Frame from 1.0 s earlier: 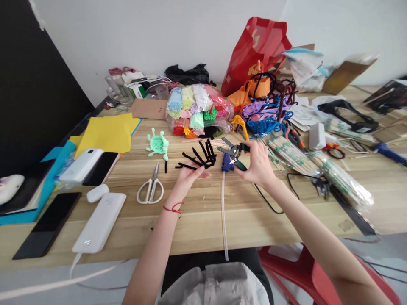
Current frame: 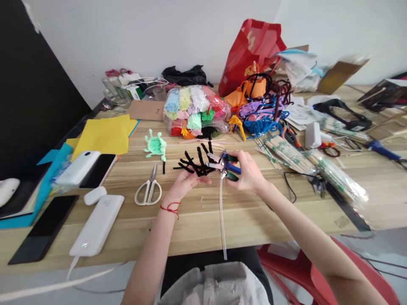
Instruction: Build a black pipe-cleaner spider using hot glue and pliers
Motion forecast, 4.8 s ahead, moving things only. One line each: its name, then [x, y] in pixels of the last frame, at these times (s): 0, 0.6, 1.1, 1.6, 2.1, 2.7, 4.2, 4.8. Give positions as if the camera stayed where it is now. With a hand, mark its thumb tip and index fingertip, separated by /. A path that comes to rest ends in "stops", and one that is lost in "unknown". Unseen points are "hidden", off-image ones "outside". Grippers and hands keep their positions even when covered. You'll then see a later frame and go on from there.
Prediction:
black pipe-cleaner spider: [198, 164] [197, 164] [197, 164] [197, 165] [198, 163] [195, 158] [206, 161] [208, 162]
green-handled pliers: [229, 165] [227, 165] [227, 164] [228, 165] [229, 166] [259, 157] [258, 166] [258, 166]
left hand: [198, 174]/[206, 170] [199, 174]/[205, 171] [198, 175]/[207, 169] [198, 175]/[207, 168] [198, 173]/[206, 168] [190, 168]/[203, 167] [203, 170]/[210, 167] [204, 170]/[210, 168]
right hand: [228, 178]/[226, 157] [228, 177]/[225, 157] [228, 177]/[227, 158] [229, 177]/[230, 160] [230, 177]/[230, 158] [252, 162]/[264, 150] [221, 162]/[219, 160] [225, 164]/[222, 164]

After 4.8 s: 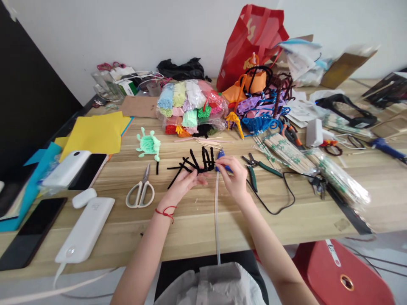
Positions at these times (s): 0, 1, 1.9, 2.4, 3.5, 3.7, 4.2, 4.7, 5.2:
black pipe-cleaner spider: [202, 163] [198, 164] [198, 165] [211, 174] [200, 177] [199, 177] [194, 169] [194, 168] [202, 172]
left hand: [197, 172]/[204, 169] [202, 173]/[199, 167] [201, 175]/[195, 166] [189, 169]/[194, 158] [202, 176]/[198, 173] [202, 175]/[198, 173] [188, 167]/[184, 164] [189, 167]/[185, 162] [199, 175]/[200, 169]
right hand: [220, 165]/[216, 166] [212, 171]/[212, 165] [215, 170]/[212, 170] [215, 167]/[215, 165] [207, 176]/[204, 179] [206, 176]/[205, 181] [226, 162]/[226, 162] [214, 165]/[212, 164] [205, 174]/[207, 174]

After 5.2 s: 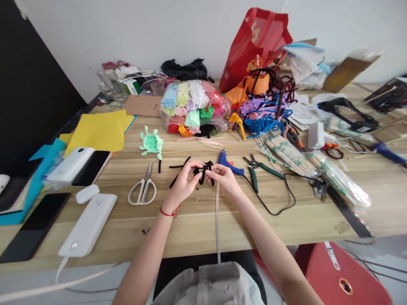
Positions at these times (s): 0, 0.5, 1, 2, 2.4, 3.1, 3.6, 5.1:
black pipe-cleaner spider: [204, 171] [203, 167] [203, 165] [197, 164] [194, 164] [185, 160] [198, 166] [201, 170]
left hand: [202, 174]/[203, 168] [200, 171]/[197, 166] [203, 174]/[197, 171] [193, 168]/[193, 167] [188, 164]/[186, 164] [175, 160]/[175, 160] [196, 170]/[196, 169] [201, 176]/[205, 166]
right hand: [207, 173]/[209, 173] [210, 168]/[207, 172] [207, 171]/[206, 169] [209, 172]/[209, 168] [214, 167]/[213, 165] [199, 184]/[197, 194] [209, 170]/[208, 164] [207, 171]/[209, 167]

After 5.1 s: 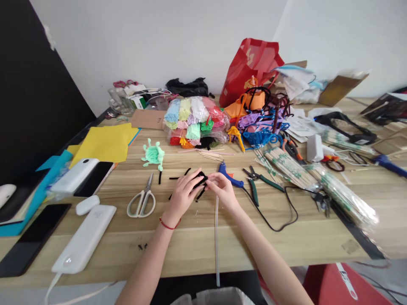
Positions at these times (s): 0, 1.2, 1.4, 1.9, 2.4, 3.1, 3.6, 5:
black pipe-cleaner spider: [201, 182] [200, 186] [198, 185] [198, 184] [195, 189] [196, 187] [197, 187] [198, 190]
green-handled pliers: [257, 180] [255, 173] [231, 168] [224, 181] [206, 188] stops
left hand: [200, 188]/[205, 178] [195, 181]/[195, 177] [195, 181]/[195, 177] [194, 181]/[195, 178] [194, 185]/[194, 181] [195, 185]/[198, 182] [196, 188]/[198, 183] [196, 189]/[199, 186]
right hand: [207, 183]/[208, 179] [251, 185]/[256, 170] [251, 175]/[217, 174] [218, 192]/[217, 182] [206, 203]/[211, 183] [207, 201]/[215, 180] [204, 202]/[213, 182] [206, 201]/[212, 185]

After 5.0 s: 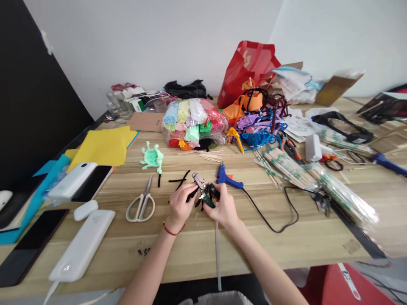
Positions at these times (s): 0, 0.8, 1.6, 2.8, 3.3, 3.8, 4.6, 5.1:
black pipe-cleaner spider: [197, 193] [199, 188] [199, 187] [201, 186] [200, 187] [200, 185] [201, 185] [198, 179]
green-handled pliers: [206, 190] [260, 176] [259, 182] stops
left hand: [196, 192]/[198, 188] [192, 186]/[191, 184] [192, 186]/[192, 184] [197, 189]/[197, 188] stops
right hand: [206, 204]/[211, 188] [254, 181]/[268, 172] [215, 178]/[211, 175] unknown

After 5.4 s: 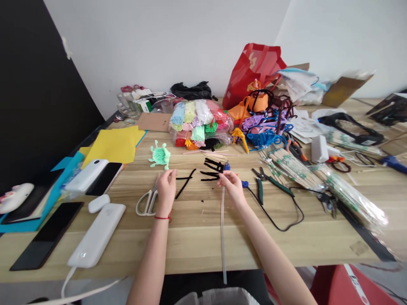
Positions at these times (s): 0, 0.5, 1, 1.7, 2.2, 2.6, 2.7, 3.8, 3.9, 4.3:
black pipe-cleaner spider: [214, 169] [209, 171] [206, 169] [208, 170] stops
short black pipe-cleaner piece: [182, 178] [178, 171] [197, 174] [202, 177] [213, 185] [212, 184] [211, 183] hidden hidden hidden
left hand: [178, 173]/[179, 172] [182, 173]/[182, 173] [203, 181]/[203, 177] [202, 180]/[200, 175] [214, 200]/[211, 174] [213, 196]/[208, 173] [211, 193]/[203, 170] [205, 183]/[202, 173] [205, 182]/[203, 173] [197, 176]/[199, 173]
right hand: [220, 176]/[222, 175] [215, 177]/[217, 176] [210, 178]/[212, 176] [208, 180]/[210, 175] [214, 177]/[211, 178] [212, 178]/[209, 176] [213, 179]/[210, 175] [212, 182]/[213, 179] [212, 181]/[213, 179] [210, 185]/[211, 183]

